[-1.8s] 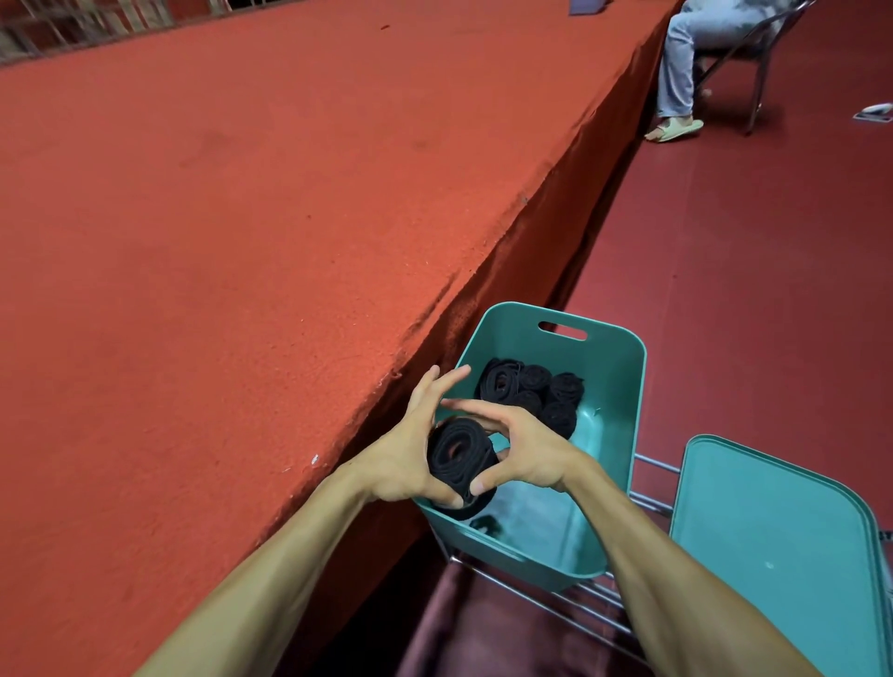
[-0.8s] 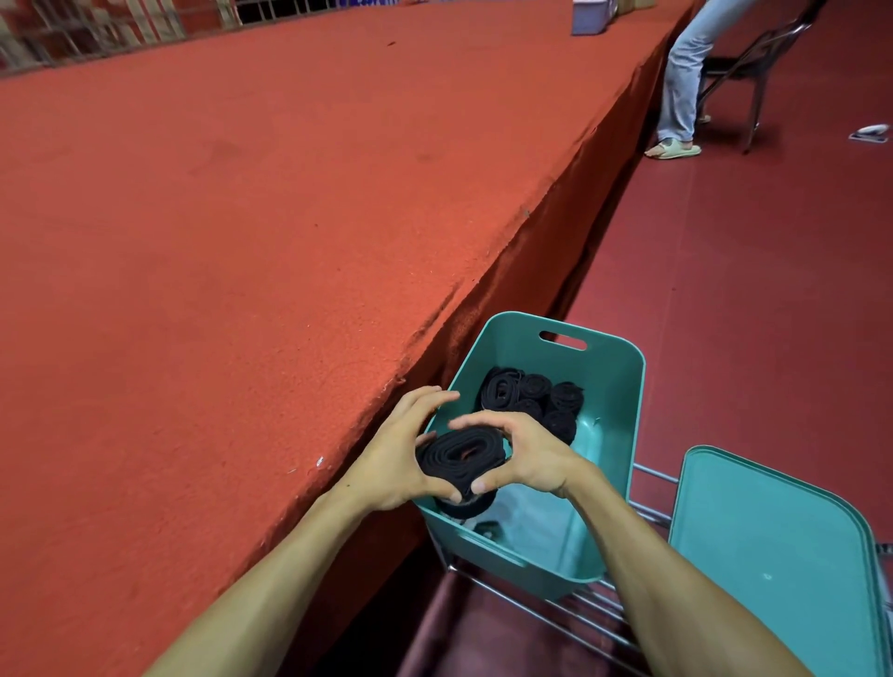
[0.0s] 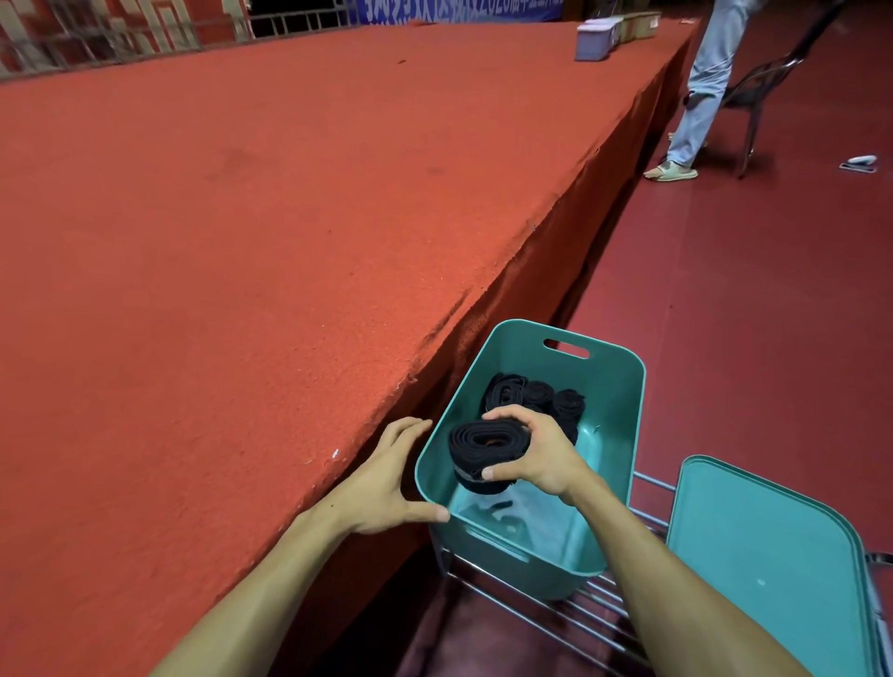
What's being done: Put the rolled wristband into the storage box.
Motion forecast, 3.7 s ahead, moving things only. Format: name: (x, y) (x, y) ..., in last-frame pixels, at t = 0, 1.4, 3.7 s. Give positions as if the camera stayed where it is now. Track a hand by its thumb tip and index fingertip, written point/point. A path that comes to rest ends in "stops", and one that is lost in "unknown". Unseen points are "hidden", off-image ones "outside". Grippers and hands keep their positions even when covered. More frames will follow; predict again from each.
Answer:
left hand: (459, 516)/(432, 417) (457, 521)/(445, 423) outside
right hand: (487, 479)/(486, 425) (477, 453)/(503, 423) outside

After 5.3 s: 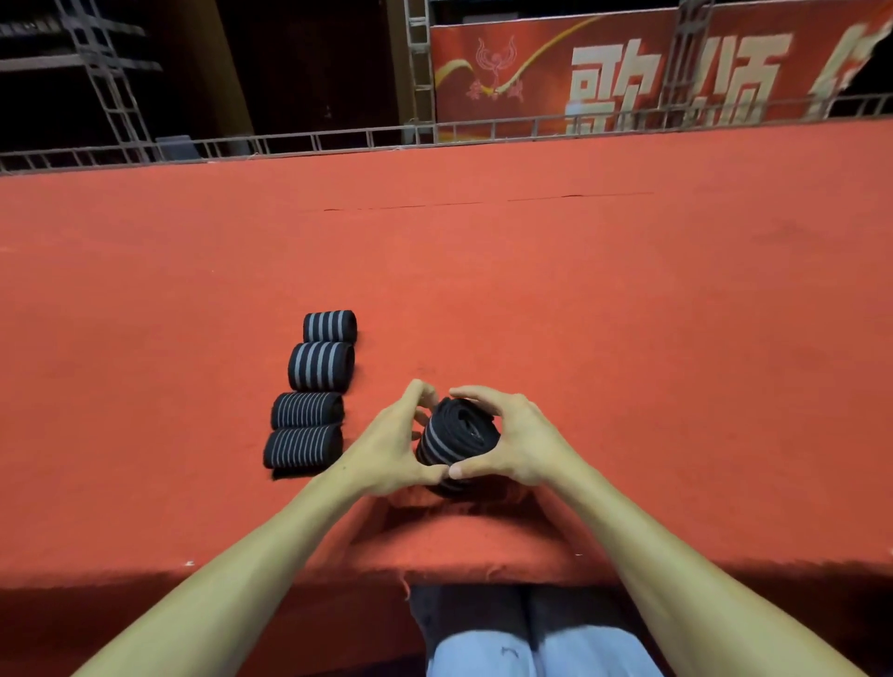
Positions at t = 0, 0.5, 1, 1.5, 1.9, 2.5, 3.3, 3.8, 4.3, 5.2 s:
large wide-striped rolled wristband: (456, 441) (447, 440) (445, 446) (446, 448) (514, 432) outside outside outside outside outside
small thin-striped rolled wristband: (303, 448) (303, 448) (303, 448) (322, 449) (443, 410) outside outside outside outside outside
right hand: (445, 477)/(447, 391) (438, 484)/(435, 389) (437, 477)/(437, 401) (440, 478)/(438, 401) (501, 461)/(507, 383) outside outside outside outside outside

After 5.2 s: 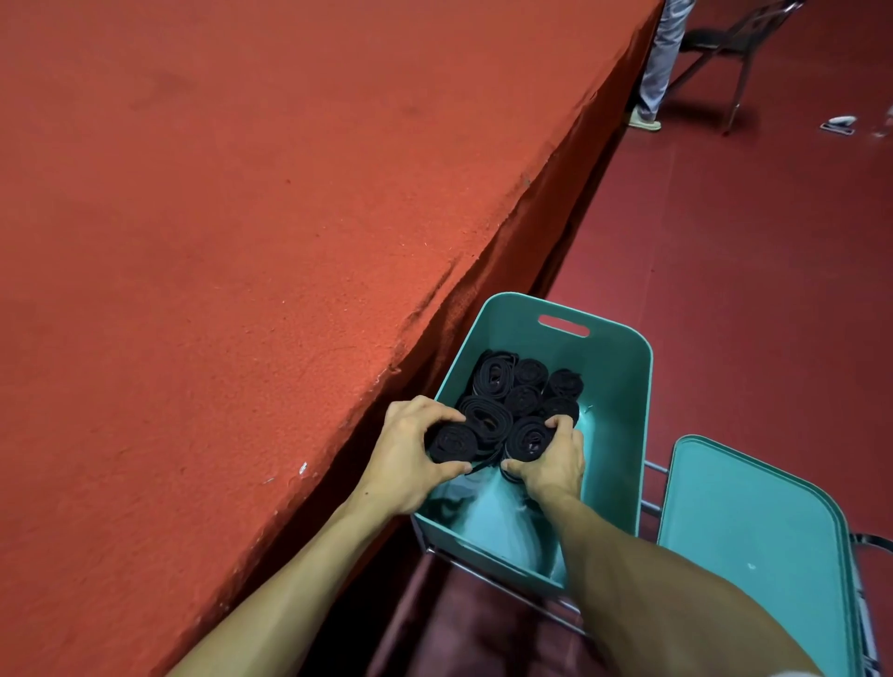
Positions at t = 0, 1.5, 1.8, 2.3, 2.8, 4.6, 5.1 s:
small thin-striped rolled wristband: (452, 444) (452, 444) (458, 465) (456, 461) (459, 457) hidden hidden
left hand: (472, 464)/(466, 415) (461, 462)/(451, 408) (452, 513)/(424, 413) (442, 516)/(424, 412) (444, 520)/(426, 414) unknown
right hand: (502, 463)/(542, 426) (448, 462)/(453, 420) (456, 483)/(457, 440) (455, 480)/(457, 439) (457, 465)/(464, 430) outside unknown

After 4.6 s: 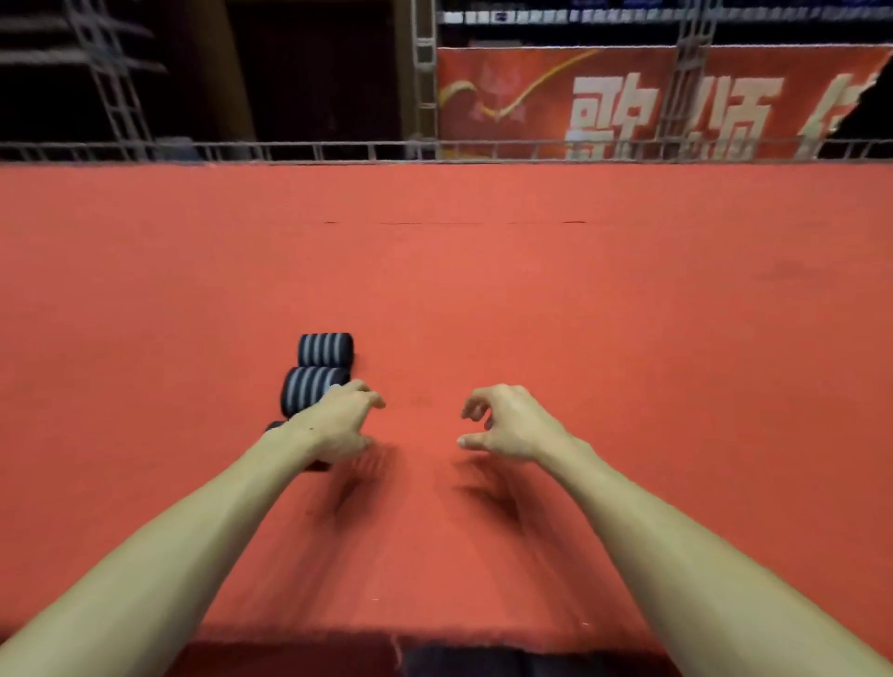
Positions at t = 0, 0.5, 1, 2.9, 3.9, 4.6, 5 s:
small thin-striped rolled wristband: (279, 430) (308, 450) (360, 419) (771, 476) outside outside outside
large wide-striped rolled wristband: (313, 388) (313, 388) (313, 388) (677, 457) outside outside outside
left hand: (367, 435)/(377, 402) (296, 462)/(297, 430) (360, 444)/(342, 414) (673, 490)/(686, 434) outside outside outside
right hand: (463, 444)/(469, 420) (322, 455)/(331, 409) (356, 443)/(360, 399) (749, 500)/(779, 448) outside outside outside

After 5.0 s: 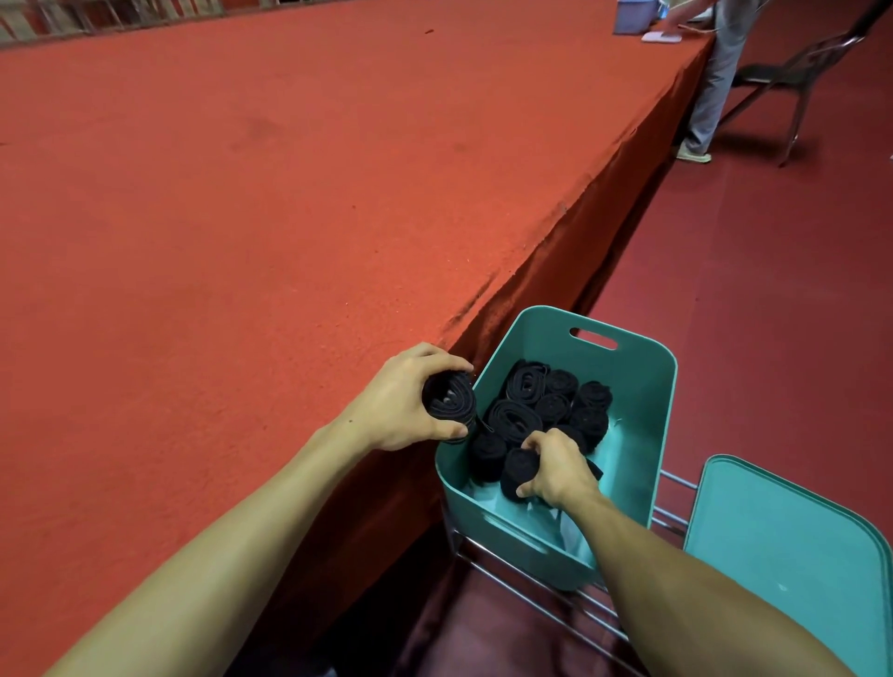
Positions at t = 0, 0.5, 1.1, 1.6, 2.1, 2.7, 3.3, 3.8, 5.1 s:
small thin-striped rolled wristband: (519, 472) (515, 470) (517, 472) (539, 483) (539, 483) (539, 483) (539, 483) (539, 483) hidden
large wide-striped rolled wristband: (451, 401) (448, 398) (450, 399) (486, 394) (491, 402) (483, 412) (488, 428) (503, 446) (478, 487)
left hand: (465, 428)/(471, 364) (466, 431)/(473, 365) (466, 432)/(472, 364) (496, 431)/(498, 356) (494, 443)/(491, 363) (492, 442)/(485, 370) (474, 459)/(468, 392) (498, 478)/(488, 404) (487, 505)/(461, 413)
right hand: (512, 495)/(521, 447) (514, 489)/(523, 448) (511, 475)/(524, 441) (486, 426)/(481, 345) (491, 433)/(488, 365) (477, 437)/(490, 385) (493, 466)/(514, 411) (507, 480)/(527, 418) (489, 517)/(488, 462)

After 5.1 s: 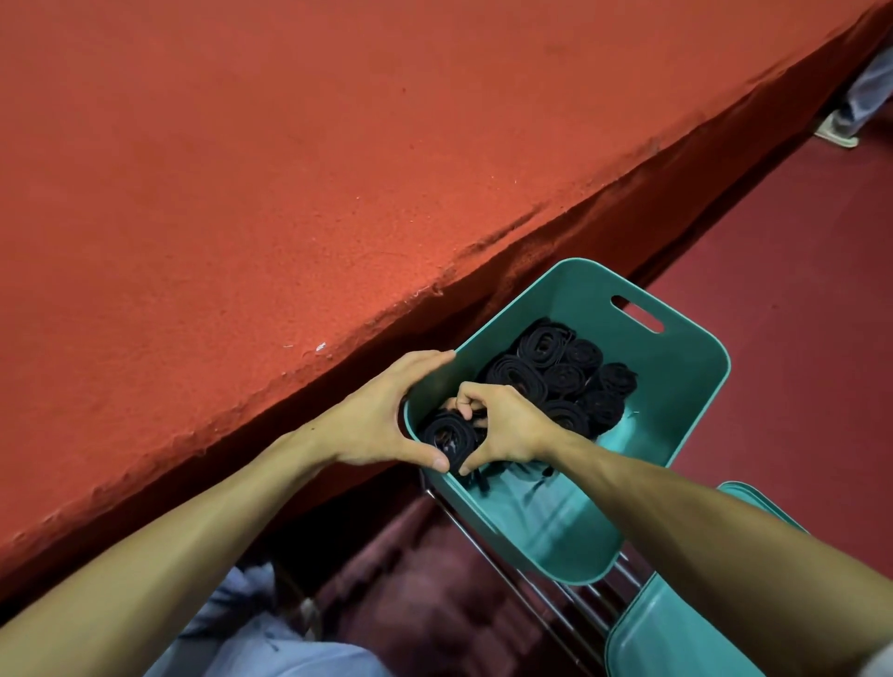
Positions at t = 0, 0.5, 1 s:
right hand: (456, 473)/(473, 417) (461, 482)/(449, 421) (458, 475)/(441, 416)

